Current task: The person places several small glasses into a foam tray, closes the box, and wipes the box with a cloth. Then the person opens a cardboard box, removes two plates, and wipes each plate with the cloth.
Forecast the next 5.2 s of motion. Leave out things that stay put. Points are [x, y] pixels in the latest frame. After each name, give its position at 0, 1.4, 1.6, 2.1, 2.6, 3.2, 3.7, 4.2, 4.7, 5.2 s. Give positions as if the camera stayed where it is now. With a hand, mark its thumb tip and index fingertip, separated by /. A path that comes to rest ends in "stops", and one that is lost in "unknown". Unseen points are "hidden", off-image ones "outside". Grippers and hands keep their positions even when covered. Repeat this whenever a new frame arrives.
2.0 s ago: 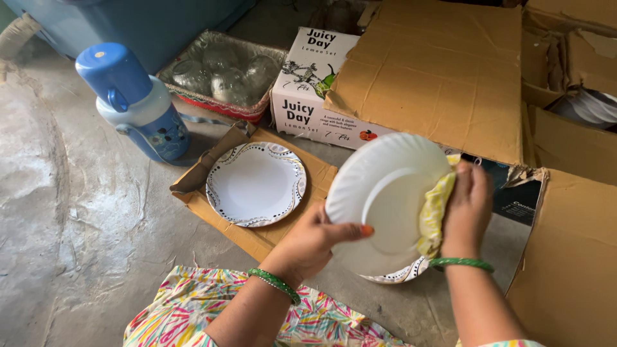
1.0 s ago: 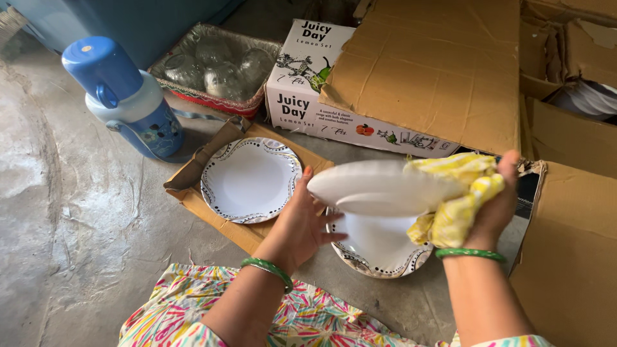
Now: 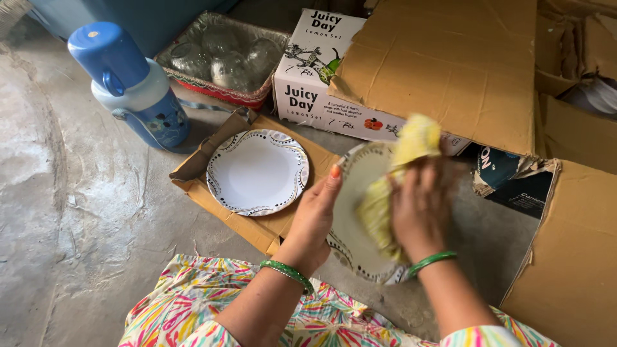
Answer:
yellow striped cloth: [397, 178] [341, 242] [423, 159] [309, 189] [407, 159] [412, 159] [344, 161] [387, 184] [389, 206] [403, 205]
white plate with patterned rim: [371, 210] [339, 174] [356, 197] [340, 185] [378, 222] [384, 221] [378, 199] [345, 183] [263, 169] [258, 175]
left hand: [335, 170]/[355, 174] [279, 159]/[301, 156] [300, 162]/[323, 163] [275, 161]/[309, 171] [358, 193]/[371, 186] [364, 231]/[376, 187] [311, 169]/[341, 169] [290, 167]/[315, 157] [217, 173]/[227, 170] [234, 181]/[209, 188]
right hand: [387, 178]/[414, 153] [342, 201]/[358, 195] [410, 166]/[434, 142] [307, 239]/[305, 219] [395, 172]/[412, 153] [410, 169]/[428, 152] [325, 208]/[331, 169] [386, 187]/[401, 165] [387, 190]/[400, 172] [399, 184]/[412, 170]

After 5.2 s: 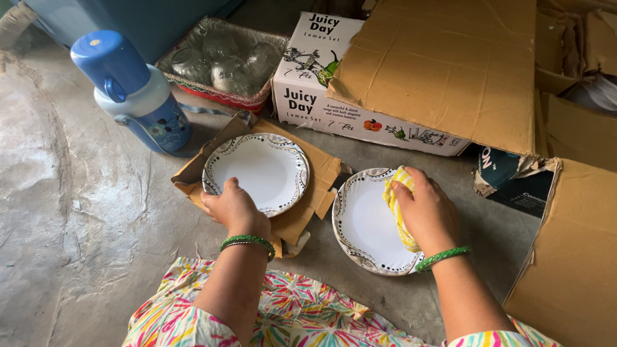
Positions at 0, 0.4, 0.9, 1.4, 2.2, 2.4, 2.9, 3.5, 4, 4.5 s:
yellow striped cloth: [400, 204] [411, 203] [417, 206] [468, 173] [417, 191] [426, 198] [431, 189] [393, 184] [355, 201] [390, 187]
white plate with patterned rim: [378, 222] [378, 222] [393, 225] [415, 201] [386, 213] [387, 217] [388, 208] [358, 222] [337, 243] [346, 208]
left hand: [233, 181]/[208, 187] [341, 222]/[343, 186] [344, 257]/[358, 244] [362, 209]/[363, 199] [355, 198]/[367, 187] [352, 196]/[366, 190] [371, 233]/[377, 218] [365, 240]/[371, 225] [356, 244]/[366, 232] [340, 192]/[354, 183]
right hand: [396, 183]/[409, 169] [408, 179]/[420, 166] [416, 179]/[428, 169] [484, 143]/[492, 137] [440, 150]/[427, 151] [452, 152]/[440, 163] [452, 147]/[439, 149] [405, 160]/[406, 162] [349, 194]/[362, 183] [395, 164]/[409, 144]

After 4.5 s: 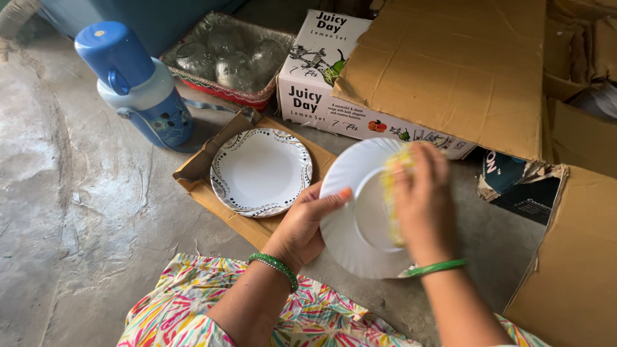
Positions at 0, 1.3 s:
white plate with patterned rim: [378, 208] [355, 204]
left hand: [344, 192]/[357, 183] [308, 168]/[329, 166]
right hand: [399, 165]/[414, 145] [425, 161]/[409, 161]

